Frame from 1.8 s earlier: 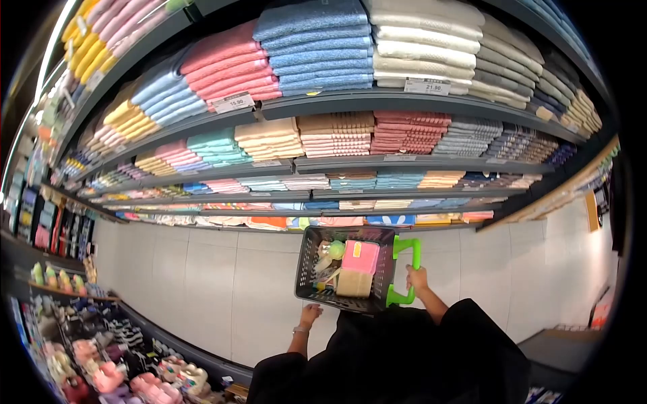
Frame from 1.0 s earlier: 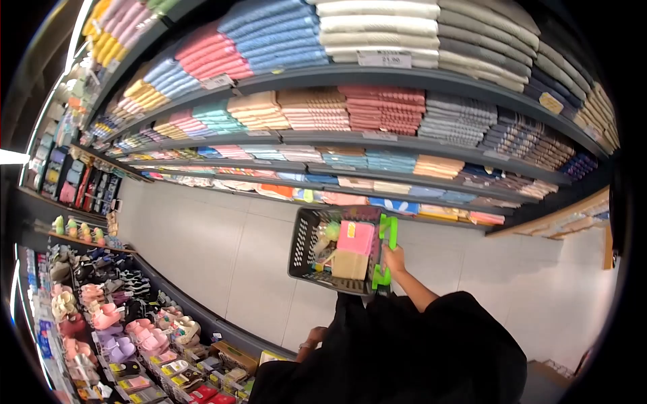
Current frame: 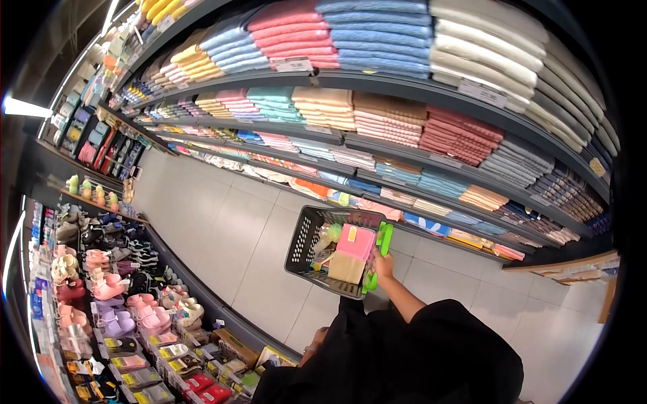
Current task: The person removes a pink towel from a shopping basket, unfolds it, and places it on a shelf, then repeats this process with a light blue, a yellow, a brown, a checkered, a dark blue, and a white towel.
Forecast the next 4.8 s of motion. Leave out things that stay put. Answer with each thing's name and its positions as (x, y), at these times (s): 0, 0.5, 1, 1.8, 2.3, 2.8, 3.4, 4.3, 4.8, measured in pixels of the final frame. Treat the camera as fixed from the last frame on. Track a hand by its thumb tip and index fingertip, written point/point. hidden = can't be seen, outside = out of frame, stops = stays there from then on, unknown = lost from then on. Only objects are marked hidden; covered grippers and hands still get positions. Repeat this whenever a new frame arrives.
black shopping basket with green handle: (335, 251) (320, 238) (333, 237) (307, 206) (314, 205) (314, 204) (304, 201) (301, 211) (301, 211)
pink towel: (356, 241) (337, 230) (351, 232) (317, 194) (345, 216) (345, 215) (321, 197) (312, 180) (330, 183)
left hand: (331, 327)/(331, 328) (294, 295)/(298, 297) (314, 294)/(318, 296) (306, 240)/(308, 243) (335, 216)/(335, 212) (340, 213)/(337, 211) (317, 198)/(318, 199) (289, 177)/(286, 162) (308, 170)/(306, 163)
right hand: (375, 249)/(375, 254) (373, 259)/(374, 265) (380, 263)/(378, 271) (362, 214)/(363, 223) (360, 211)/(357, 219) (361, 212)/(359, 219) (357, 206)/(363, 205) unknown

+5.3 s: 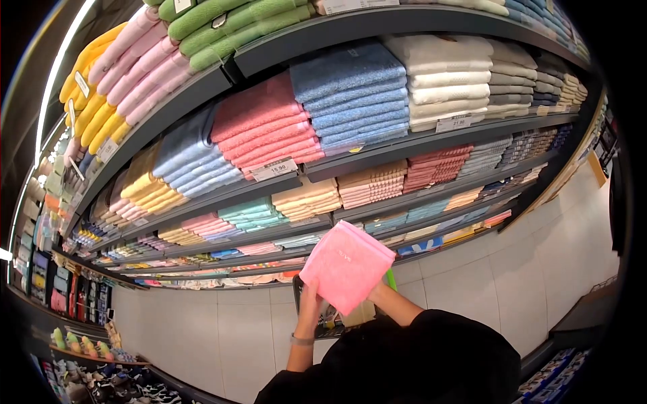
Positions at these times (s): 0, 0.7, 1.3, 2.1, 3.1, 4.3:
pink towel: (347, 267) (298, 257) (250, 122) (252, 103) stops
left hand: (315, 279)/(319, 270) (274, 272)/(274, 257) (209, 118)/(214, 113) (219, 101)/(209, 98) (233, 83)/(231, 81) (233, 127)/(223, 106)

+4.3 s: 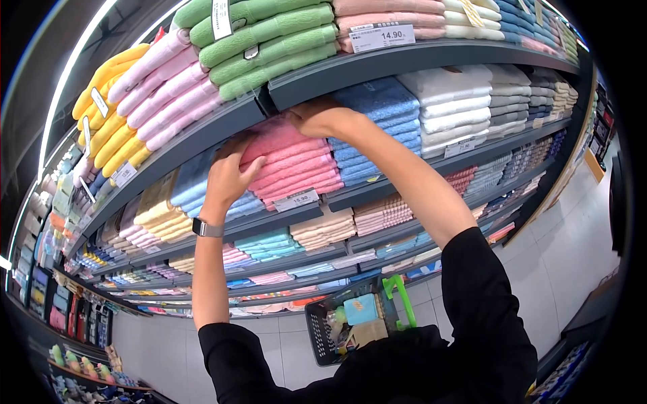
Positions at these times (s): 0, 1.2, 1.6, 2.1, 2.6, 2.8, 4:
black shopping basket with green handle: (350, 324) (350, 324) (341, 322) (342, 324) (355, 322) (364, 322) (329, 333)
light blue towel: (361, 309) (361, 309) (352, 308) (352, 310) (362, 308) (371, 306) (338, 316)
left hand: (262, 159)/(251, 137) (321, 330)/(324, 334) (343, 392)/(343, 394) (323, 369)/(327, 369) (364, 384)/(368, 383) (376, 383)/(378, 382) (356, 391)/(360, 390)
right hand: (291, 116)/(291, 108) (405, 304)/(409, 297) (398, 308)/(402, 313) (398, 309)/(402, 313) (404, 307)/(408, 313) (413, 304)/(416, 308) (369, 316)/(373, 319)

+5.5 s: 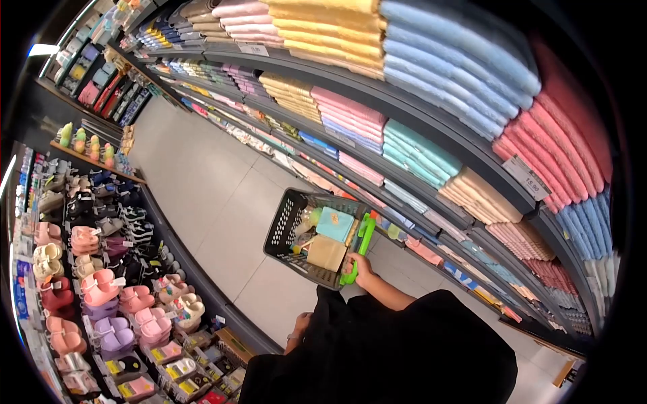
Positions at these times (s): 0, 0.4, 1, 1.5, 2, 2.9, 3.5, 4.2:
black shopping basket with green handle: (317, 237) (306, 225) (300, 221) (308, 224) (305, 219) (315, 242) stops
light blue towel: (335, 224) (319, 212) (305, 200) (329, 215) (324, 212) (365, 238) (388, 245) (369, 223)
left hand: (311, 312)/(313, 313) (285, 288)/(287, 287) (293, 227)/(293, 231) (325, 206)/(323, 201) (316, 220)/(315, 214) (332, 275)/(335, 260) (365, 224)/(365, 213) (340, 197)/(345, 186)
right hand: (349, 253)/(351, 260) (353, 244)/(353, 253) (357, 245)/(355, 254) (358, 246)/(354, 253) (355, 246)/(354, 251) (387, 227)/(368, 216) (406, 237)/(389, 223) (394, 221)/(377, 208)

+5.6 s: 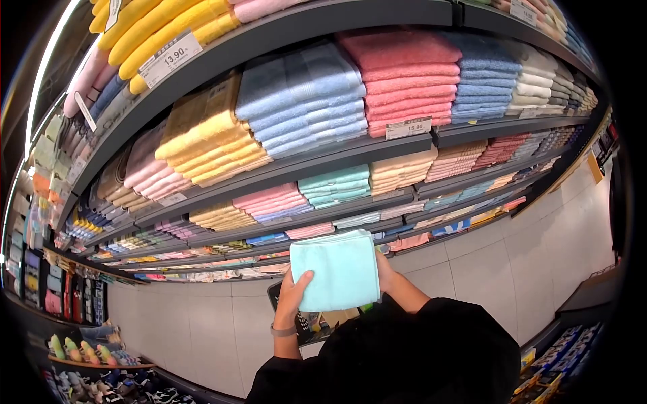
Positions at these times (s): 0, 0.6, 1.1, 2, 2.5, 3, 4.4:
light blue towel: (336, 271) (350, 257) (354, 193) (332, 179) (342, 177) (336, 177) (331, 175)
left hand: (310, 271)/(307, 261) (314, 256)/(324, 252) (319, 178)/(324, 176) (299, 171)/(297, 169) (324, 182)/(310, 174) (315, 186)/(305, 180) (297, 222)/(288, 206)
right hand: (364, 245)/(345, 252) (381, 229)/(361, 235) (384, 160)/(367, 164) (349, 137)/(345, 140) (358, 156)/(361, 153) (361, 177)/(368, 169) (366, 271)/(365, 263)

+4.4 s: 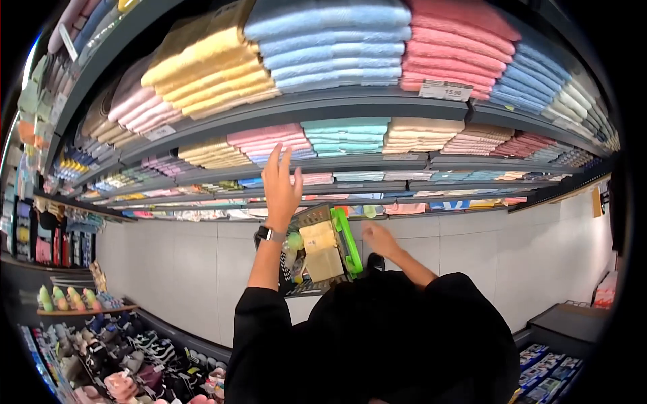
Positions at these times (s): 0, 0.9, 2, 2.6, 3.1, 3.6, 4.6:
black shopping basket with green handle: (313, 251) (306, 256) (255, 261) (237, 261) (275, 258) (256, 255) (230, 237)
left hand: (298, 170)/(291, 149) (328, 286)/(330, 287) (295, 307)/(300, 309) (288, 316)/(293, 317) (311, 314)/(312, 314) (301, 310)/(303, 310) (283, 266)/(282, 266)
right hand: (364, 233)/(363, 224) (349, 251)/(349, 251) (326, 253)/(331, 259) (309, 256)/(313, 260) (341, 265)/(345, 271) (320, 260)/(325, 266) (292, 245)/(295, 251)

